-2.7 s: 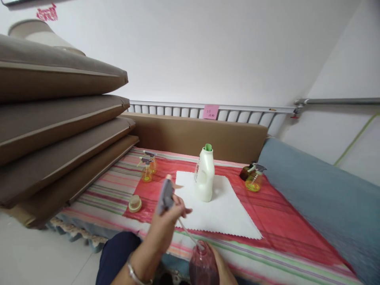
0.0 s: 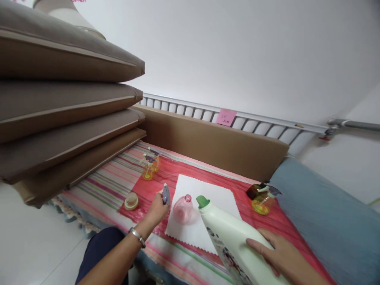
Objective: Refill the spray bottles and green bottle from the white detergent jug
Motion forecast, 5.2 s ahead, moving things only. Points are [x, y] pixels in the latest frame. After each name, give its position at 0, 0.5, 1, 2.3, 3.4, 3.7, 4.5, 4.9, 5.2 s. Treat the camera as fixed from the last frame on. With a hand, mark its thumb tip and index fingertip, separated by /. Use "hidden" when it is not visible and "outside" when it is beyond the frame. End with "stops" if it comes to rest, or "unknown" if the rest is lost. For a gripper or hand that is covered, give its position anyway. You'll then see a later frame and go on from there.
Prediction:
pink translucent spray bottle: [184, 210] [184, 210] [188, 208] [191, 209] stops
white detergent jug with green spout: [237, 245] [239, 254] [252, 252] [263, 235] [264, 231] stops
left hand: [168, 204]/[166, 199] [168, 197]/[166, 191] [193, 209]/[192, 200] [197, 213]/[196, 201] stops
right hand: [245, 238]/[250, 244] [256, 257]/[256, 264] [250, 234]/[252, 242] [237, 212]/[241, 213] [236, 210]/[242, 211] stops

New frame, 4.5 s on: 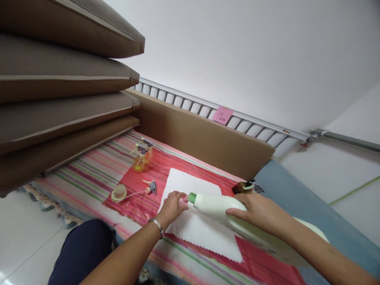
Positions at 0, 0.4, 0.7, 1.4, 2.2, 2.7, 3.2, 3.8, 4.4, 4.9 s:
pink translucent spray bottle: [182, 203] [182, 203] [182, 203] [182, 202] [176, 204] [144, 187] [119, 184] [103, 195] [109, 202] [151, 212]
grey and pink spray head with tube: [152, 187] [152, 187] [152, 187] [152, 187] [152, 187] [152, 187] [152, 187] [147, 186] [148, 183] [251, 188]
white detergent jug with green spout: [253, 228] [253, 228] [253, 227] [253, 227] [213, 197] [199, 186] [199, 182] stops
left hand: [187, 208]/[187, 196] [187, 207]/[187, 195] [187, 208]/[187, 196] [186, 207]/[186, 196] [179, 213]/[178, 191] [151, 190]/[144, 175] [124, 186]/[116, 174] [107, 201]/[98, 178] [112, 210]/[106, 185] [152, 226]/[151, 195]

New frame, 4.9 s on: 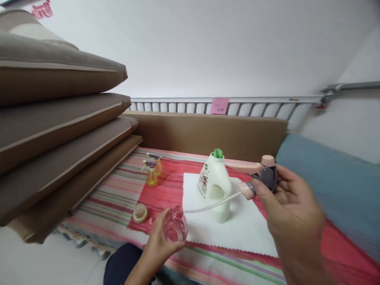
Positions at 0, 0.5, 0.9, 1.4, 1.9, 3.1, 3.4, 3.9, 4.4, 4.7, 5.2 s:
pink translucent spray bottle: [175, 226] [207, 239] [216, 248] [218, 248] [219, 253] [218, 248] [216, 248] [206, 236] [197, 229] [199, 229] [201, 225]
grey and pink spray head with tube: [264, 177] [236, 214] [232, 217] [235, 218] [231, 222] [234, 217] [233, 219] [218, 213] [206, 214] [205, 212] [200, 207]
left hand: [180, 241]/[170, 209] [213, 265]/[196, 217] [222, 274]/[205, 224] [224, 273]/[206, 223] [224, 279]/[207, 227] [225, 276]/[207, 225] [223, 272]/[206, 226] [213, 246]/[199, 215] [203, 236]/[194, 210] [205, 227]/[203, 210] [203, 216]/[201, 212]
right hand: [254, 180]/[271, 164] [233, 216]/[237, 201] [226, 220]/[230, 213] [230, 222]/[232, 216] [226, 226]/[227, 221] [225, 232]/[223, 218] [220, 229]/[222, 216] [209, 222]/[210, 213] [202, 221]/[200, 214] [204, 221]/[200, 212] [193, 230]/[199, 210]

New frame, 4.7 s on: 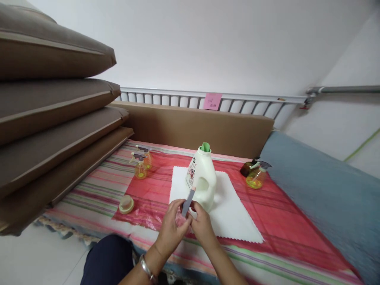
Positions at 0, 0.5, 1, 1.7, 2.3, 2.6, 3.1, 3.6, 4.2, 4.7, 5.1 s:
pink translucent spray bottle: [181, 218] [183, 214] [185, 215] [190, 221] [188, 221] [187, 222] stops
left hand: [187, 216]/[186, 201] [186, 206]/[185, 202] [190, 206]/[187, 201] [189, 206]/[191, 199] [192, 211]/[185, 200] [188, 208]/[185, 202] [187, 208]/[187, 201] [188, 212]/[185, 196] [185, 207]/[187, 202] [187, 211]/[185, 197] [187, 212]/[184, 197]
right hand: [187, 211]/[184, 203] [176, 219]/[183, 201] [177, 219]/[185, 202] [193, 223]/[194, 209] [189, 199]/[184, 199] stops

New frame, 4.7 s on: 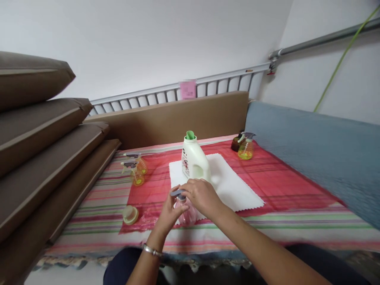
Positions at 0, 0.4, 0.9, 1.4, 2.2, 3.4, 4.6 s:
pink translucent spray bottle: [187, 212] [187, 212] [186, 214] [186, 214] [187, 208] [189, 210] [181, 221]
left hand: [186, 202]/[182, 190] [187, 204]/[182, 191] [184, 201]/[184, 195] [186, 203]/[185, 194] [198, 208]/[188, 194] [201, 215]/[187, 194] [194, 212]/[190, 197]
right hand: [182, 191]/[179, 192] [182, 191]/[179, 193] [182, 192]/[180, 194] [182, 191]/[181, 194] [185, 194]/[187, 198] [183, 194]/[186, 197] [184, 199]/[185, 201]

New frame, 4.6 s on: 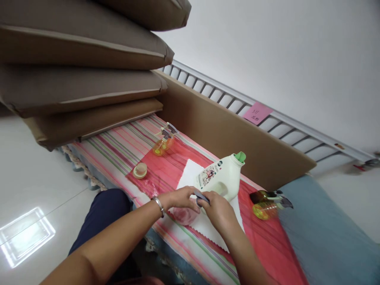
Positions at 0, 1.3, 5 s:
pink translucent spray bottle: [183, 212] [182, 212] [315, 244]
grey and pink spray head with tube: [201, 198] [199, 198] [328, 229]
right hand: [201, 200]/[199, 201] [200, 200]/[199, 204] [309, 236]/[304, 222]

